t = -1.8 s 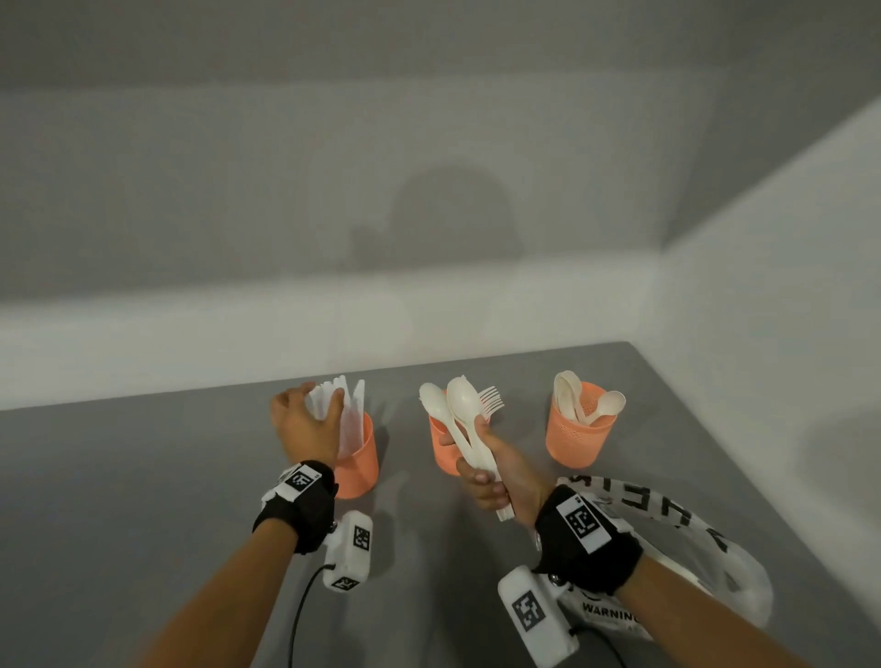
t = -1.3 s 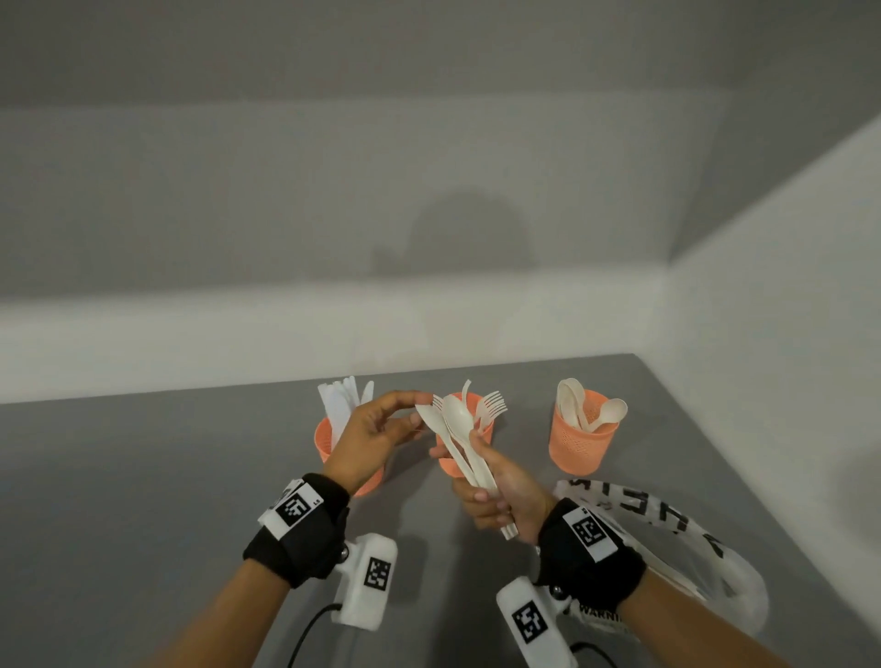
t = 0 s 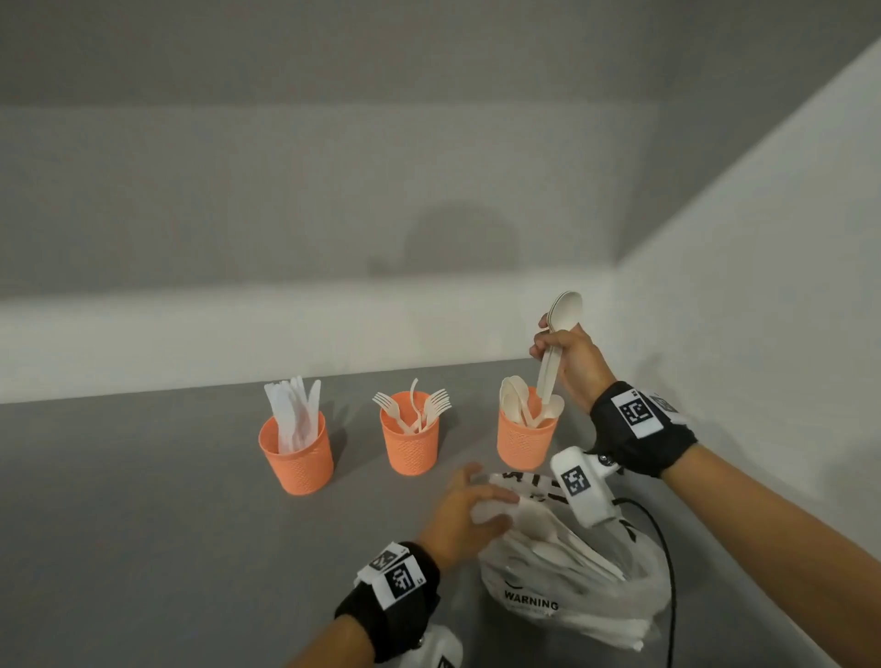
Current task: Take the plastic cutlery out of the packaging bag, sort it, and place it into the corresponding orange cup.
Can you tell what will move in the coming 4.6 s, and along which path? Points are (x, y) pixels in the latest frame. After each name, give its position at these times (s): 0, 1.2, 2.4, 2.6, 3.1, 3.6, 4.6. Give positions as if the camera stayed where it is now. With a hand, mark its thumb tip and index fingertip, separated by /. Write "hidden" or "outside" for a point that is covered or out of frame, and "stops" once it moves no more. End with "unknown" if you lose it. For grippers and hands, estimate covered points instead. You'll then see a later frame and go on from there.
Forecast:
white plastic packaging bag with black lettering: (571, 565) (575, 577) (546, 595) (546, 601) (550, 572) stops
bunch of mixed white plastic cutlery: hidden (548, 541) (551, 505) (557, 495) (472, 417) (390, 434) (380, 445)
left hand: (513, 521)/(534, 506) (486, 531)/(498, 499) (488, 529)/(490, 491) (499, 537)/(499, 499) (411, 466)/(454, 497) (369, 461)/(387, 460) (371, 433)/(362, 442)
right hand: (543, 341)/(541, 328) (548, 542)/(554, 529) (537, 549)/(541, 515) (537, 532)/(538, 512) (445, 409)/(449, 417) (348, 440)/(360, 436) (351, 465)/(356, 448)

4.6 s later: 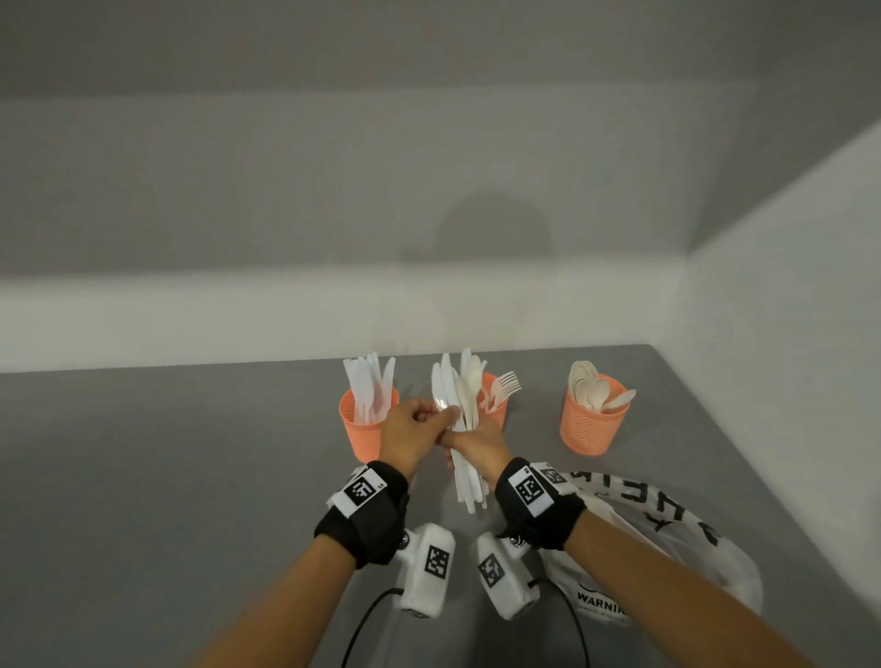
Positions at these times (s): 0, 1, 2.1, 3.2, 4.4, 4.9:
bunch of mixed white plastic cutlery: (461, 420) (474, 422) (434, 433) (469, 424) (470, 413) (456, 398)
few white plastic knives: hidden hidden hidden (438, 417) (353, 374) hidden
left hand: (454, 407)/(446, 415) (333, 325)/(321, 307) (451, 406)/(462, 420) (421, 379)/(427, 390) (372, 399)/(372, 382) (464, 384)/(460, 389)
right hand: (432, 437)/(438, 422) (442, 433)/(452, 429) (415, 455)/(415, 451) (442, 428)/(434, 430) (445, 406)/(442, 419) (448, 414)/(443, 403)

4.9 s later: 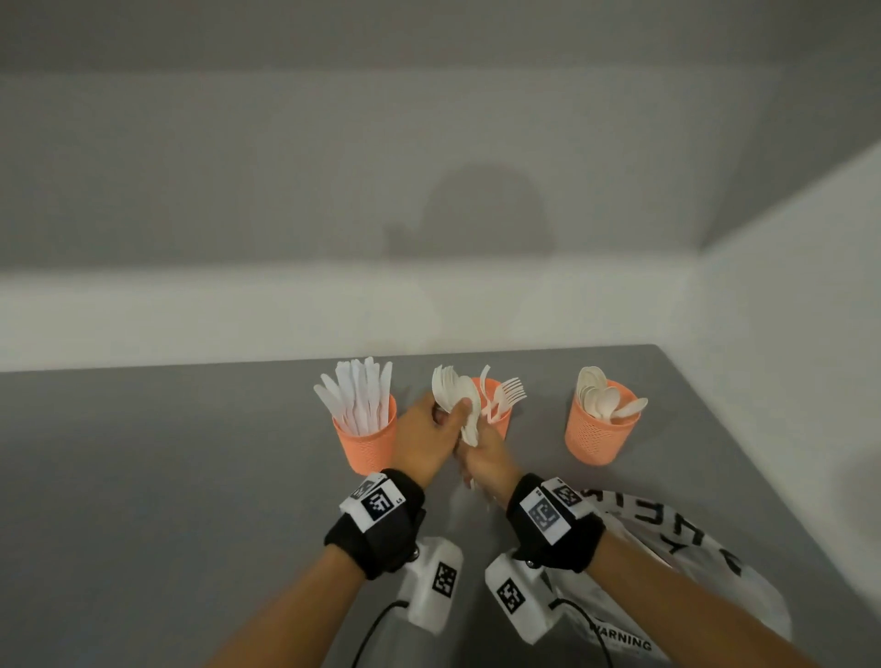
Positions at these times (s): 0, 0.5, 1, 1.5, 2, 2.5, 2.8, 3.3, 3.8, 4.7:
bunch of mixed white plastic cutlery: (458, 410) (498, 440) (494, 433) (508, 424) (516, 444) (558, 435) (649, 364) (639, 377) (601, 396) hidden
bunch of white plastic forks: hidden (427, 420) (451, 436) (438, 431) (471, 395) (523, 388) (460, 346) (473, 355) (482, 379) (475, 396)
left hand: (467, 396)/(462, 400) (437, 387)/(452, 396) (476, 420)/(481, 416) (445, 390)/(460, 407) (485, 390)/(487, 397) (554, 394)/(543, 397) (469, 305)/(474, 341) (485, 326)/(488, 360) (493, 373)/(475, 334) (591, 460)/(592, 461)
right hand: (450, 427)/(445, 416) (505, 412)/(471, 429) (487, 421)/(478, 445) (504, 423)/(490, 427) (510, 430)/(474, 447) (547, 417)/(526, 416) (653, 344)/(646, 340) (638, 372)/(634, 366) (610, 379)/(587, 370) (598, 508)/(610, 525)

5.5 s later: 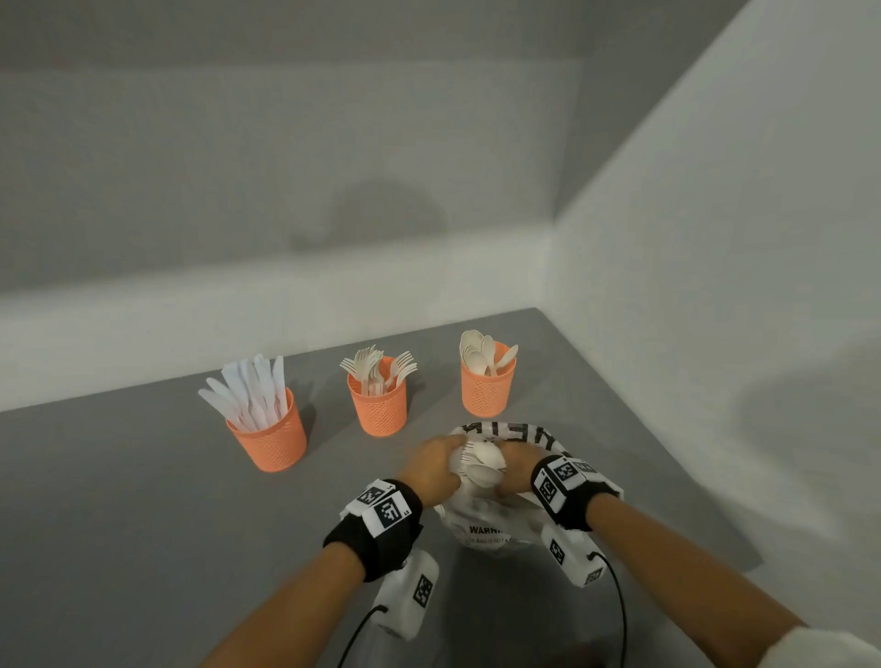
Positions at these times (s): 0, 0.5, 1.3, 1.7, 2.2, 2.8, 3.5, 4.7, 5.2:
white plastic packaging bag with black lettering: (496, 507) (500, 503) (536, 468) stops
bunch of mixed white plastic cutlery: (482, 464) (484, 454) (389, 378) (339, 398) (317, 427) (346, 416) (333, 427) (357, 395) (372, 395)
white plastic knife: hidden hidden hidden hidden hidden hidden hidden (213, 346) (239, 379)
left hand: (451, 473)/(464, 431) (451, 465)/(453, 426) (363, 414)/(409, 417) (341, 397)/(346, 427) (340, 402)/(340, 413) (342, 400)/(327, 408) (341, 387)/(330, 385) (198, 320)/(195, 313) (246, 381)/(239, 367)
right hand: (493, 490)/(484, 460) (492, 479)/(482, 455) (364, 378)/(372, 377) (327, 412)/(323, 416) (315, 456)/(307, 455) (328, 437)/(326, 438) (314, 453)/(320, 456) (338, 394)/(330, 407) (358, 397)/(342, 407)

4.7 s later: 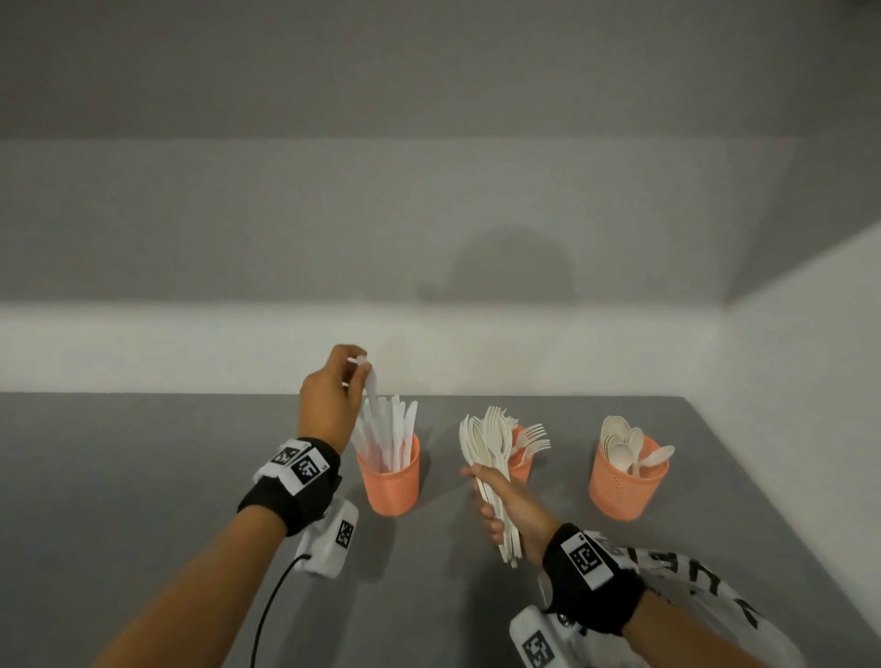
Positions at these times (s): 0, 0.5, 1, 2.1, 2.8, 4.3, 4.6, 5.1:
bunch of mixed white plastic cutlery: (494, 471) (507, 474) (487, 481) (516, 479) (521, 476) (527, 490) (524, 495) (520, 471)
white plastic knife: (369, 388) (377, 420) hidden hidden hidden hidden hidden hidden
bunch of white plastic forks: hidden hidden hidden (467, 456) (453, 464) (468, 475) (465, 476) (487, 470)
left hand: (363, 363)/(360, 355) (383, 423)/(379, 408) (454, 451)/(468, 469) (507, 444)/(505, 445) (462, 424)/(476, 447) (502, 463)/(504, 468) (497, 449)/(503, 473) (513, 428)/(519, 474)
right hand: (472, 463)/(459, 473) (489, 469)/(470, 475) (461, 469)/(450, 475) (497, 507)/(486, 503) (485, 503)/(499, 501) (529, 469)/(492, 501) (523, 475)/(484, 502) (523, 479)/(505, 478)

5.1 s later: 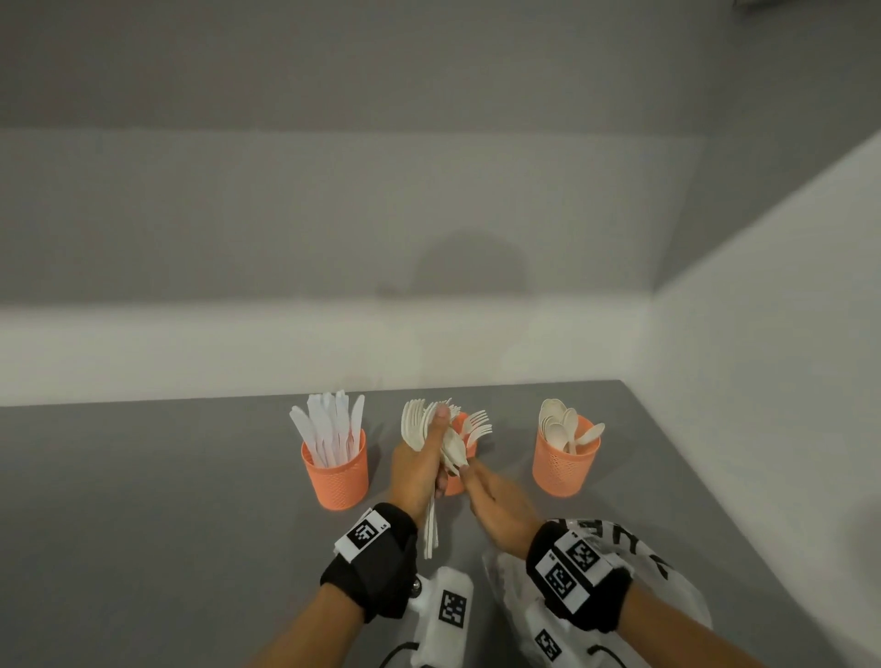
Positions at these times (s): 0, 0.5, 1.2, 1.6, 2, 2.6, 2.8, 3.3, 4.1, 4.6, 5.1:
white plastic packaging bag with black lettering: (626, 585) (626, 585) (626, 585) (626, 585) (626, 585) (626, 585) (626, 585) (626, 585) (580, 627) stops
bunch of mixed white plastic cutlery: (458, 455) (548, 428) (594, 401) (582, 419) hidden hidden hidden hidden hidden hidden hidden
bunch of white plastic forks: (424, 455) (439, 421) (420, 387) (431, 409) (441, 413) hidden hidden hidden hidden hidden hidden
bunch of mixed white plastic cutlery: hidden hidden hidden hidden hidden hidden hidden (594, 587) (551, 579) (540, 575) (546, 565)
left hand: (448, 412)/(455, 456) (468, 386)/(467, 405) (417, 352)/(433, 383) (433, 387)/(442, 396) (440, 404)/(429, 369) (452, 423)/(443, 388) (473, 412)/(445, 389) (475, 378)/(450, 349) (520, 587)/(534, 546) (508, 573)/(527, 534) (516, 562)/(515, 528)
right hand: (460, 461)/(445, 463) (536, 411)/(529, 419) (575, 393)/(586, 406) (571, 414)/(576, 404) (562, 403)/(552, 395) (538, 412)/(545, 390) (533, 416)/(544, 392) (531, 386)/(533, 386) (562, 609)/(556, 559) (567, 609)/(547, 555) (570, 610)/(556, 564)

